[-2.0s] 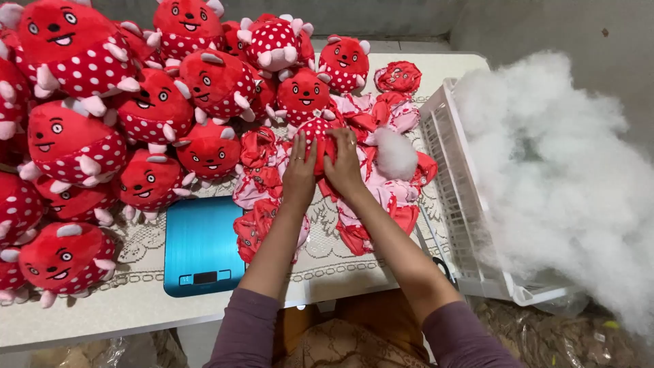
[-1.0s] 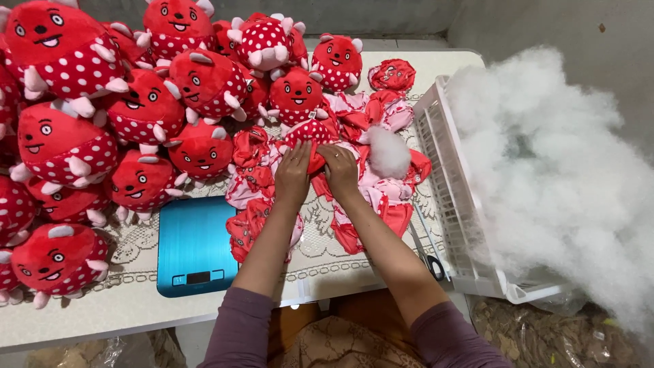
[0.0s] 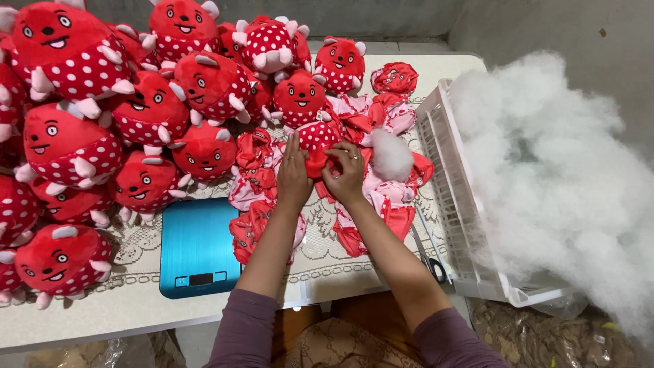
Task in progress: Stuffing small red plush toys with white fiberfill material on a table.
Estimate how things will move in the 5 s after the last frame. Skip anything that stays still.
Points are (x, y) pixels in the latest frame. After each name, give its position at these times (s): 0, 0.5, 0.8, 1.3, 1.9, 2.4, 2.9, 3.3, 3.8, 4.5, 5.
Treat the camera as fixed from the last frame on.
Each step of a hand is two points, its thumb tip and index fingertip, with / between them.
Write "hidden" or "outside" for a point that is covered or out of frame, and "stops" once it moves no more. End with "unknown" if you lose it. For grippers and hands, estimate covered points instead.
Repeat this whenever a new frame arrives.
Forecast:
ball of white fiberfill: (391, 156) (391, 156) (391, 156) (391, 156) (391, 156) (391, 156) (391, 156) (391, 156) (391, 156) (391, 156) (376, 153)
left hand: (311, 157)/(307, 157) (308, 161)/(313, 139) (308, 163)/(317, 144) (305, 160)/(311, 141) (309, 163)/(309, 140) (312, 160)/(315, 146) (308, 160)/(314, 143) (306, 167)/(305, 159) (307, 159)/(312, 142) (319, 175)/(328, 145) (358, 157)/(367, 128)
right hand: (326, 162)/(325, 152) (324, 150)/(307, 123) (319, 141)/(309, 125) (314, 142)/(305, 130) (325, 163)/(329, 147) (328, 159)/(325, 154) (325, 162)/(324, 160) (319, 159)/(311, 148) (322, 158)/(313, 151) (327, 165)/(323, 147) (378, 155)/(376, 137)

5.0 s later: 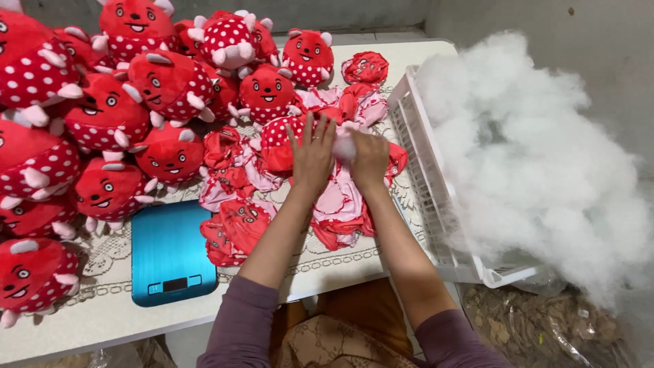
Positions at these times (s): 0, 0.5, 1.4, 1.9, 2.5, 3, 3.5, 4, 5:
ball of white fiberfill: (347, 145) (354, 146) (366, 148) stops
left hand: (330, 150)/(336, 120) (343, 145)/(353, 123) (317, 148)/(317, 136) (285, 156)/(271, 132) (281, 155)/(270, 133) (283, 158)/(275, 135) (285, 159)/(278, 137) (283, 165)/(279, 133) (274, 160)/(271, 133)
right hand: (351, 147)/(347, 129) (348, 141)/(352, 130) (323, 158)/(312, 132) (287, 150)/(284, 139) (282, 139)/(278, 132) (289, 158)/(272, 133) (284, 143)/(282, 131) (303, 151)/(277, 127) (282, 157)/(273, 128)

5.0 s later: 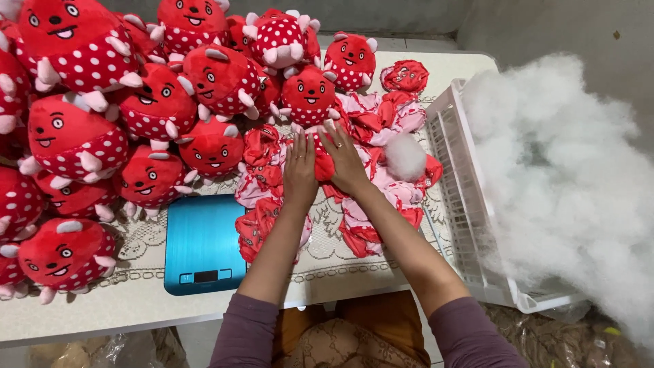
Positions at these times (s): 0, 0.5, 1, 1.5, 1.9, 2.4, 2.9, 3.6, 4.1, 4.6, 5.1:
left hand: (311, 161)/(313, 135) (310, 162)/(315, 143) (313, 161)/(317, 139) (316, 162)/(324, 139) (324, 163)/(327, 143) (319, 164)/(326, 146) (315, 158)/(311, 142) (315, 161)/(316, 139) (321, 162)/(327, 150) (323, 162)/(322, 159) (327, 162)/(325, 153)
right hand: (320, 159)/(315, 130) (316, 137)/(310, 129) (325, 158)/(319, 138) (332, 151)/(316, 125) (335, 152)/(331, 120) (338, 148)/(335, 134) (321, 163)/(321, 137) (332, 156)/(325, 150) (337, 153)/(333, 144) (336, 159)/(324, 145) (339, 159)/(334, 158)

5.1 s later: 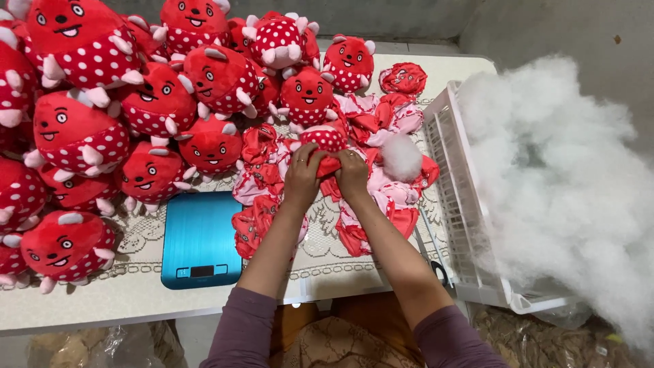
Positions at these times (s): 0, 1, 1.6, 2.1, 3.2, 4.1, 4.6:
left hand: (327, 161)/(325, 152) (319, 160)/(318, 140) (324, 164)/(325, 145) (313, 161)/(317, 140) (329, 174)/(329, 149) stops
right hand: (340, 159)/(335, 158) (329, 160)/(329, 138) (336, 149)/(332, 119) (322, 144)/(317, 126) (331, 138)/(324, 125) (332, 135)/(326, 131) (333, 139)/(330, 131)

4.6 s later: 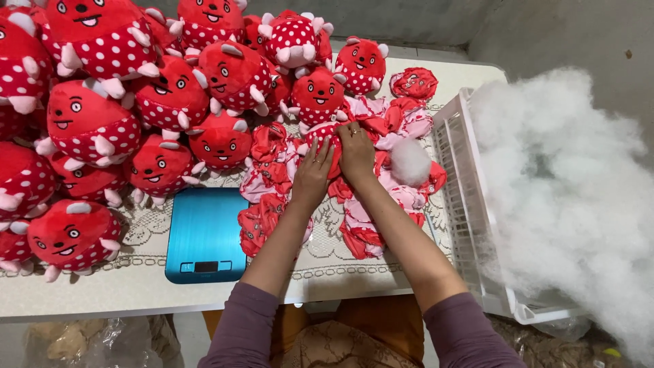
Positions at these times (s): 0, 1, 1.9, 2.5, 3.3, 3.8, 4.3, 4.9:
ball of white fiberfill: (410, 163) hidden (387, 159) (387, 158) (387, 162) (410, 152) (411, 160) (411, 160)
small tuft of white fiberfill: hidden hidden hidden hidden hidden (370, 166) (344, 157) (322, 163)
left hand: (331, 172)/(334, 148) (323, 159)/(327, 147) (376, 169)/(389, 135) (382, 172)/(393, 139) (372, 160)/(372, 159) (359, 160)/(361, 160) (341, 160)/(337, 137) (316, 155)/(313, 135)
right hand: (340, 140)/(338, 132) (336, 164)/(332, 146) (386, 164)/(385, 144) (392, 157)/(392, 146) (398, 154)/(396, 149) (386, 163)/(392, 136) (348, 165)/(344, 148) (327, 169)/(323, 162)

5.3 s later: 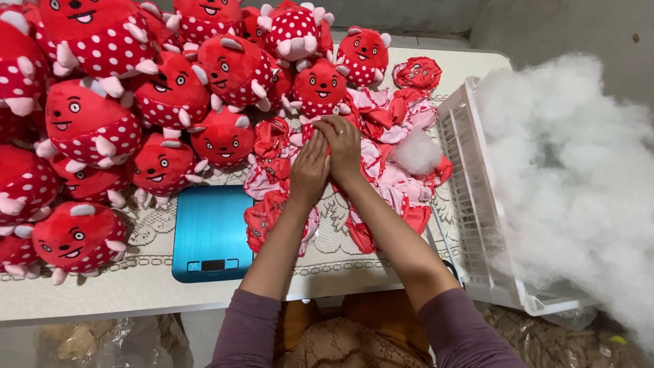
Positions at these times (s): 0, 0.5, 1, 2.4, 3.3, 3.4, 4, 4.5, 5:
left hand: (330, 155)/(328, 140) (321, 171)/(328, 131) (328, 162)/(333, 139) (323, 166)/(326, 139) (330, 173)/(328, 143) (332, 167)/(336, 138) (339, 170)/(339, 152) (325, 162)/(331, 135) (325, 161)/(330, 141)
right hand: (324, 136)/(314, 123) (332, 156)/(336, 130) (332, 137)/(328, 112) (329, 140)/(319, 118) (343, 157)/(322, 123) (349, 159)/(327, 116) (347, 152)/(330, 123) (349, 163)/(332, 117) (336, 135)/(320, 117)

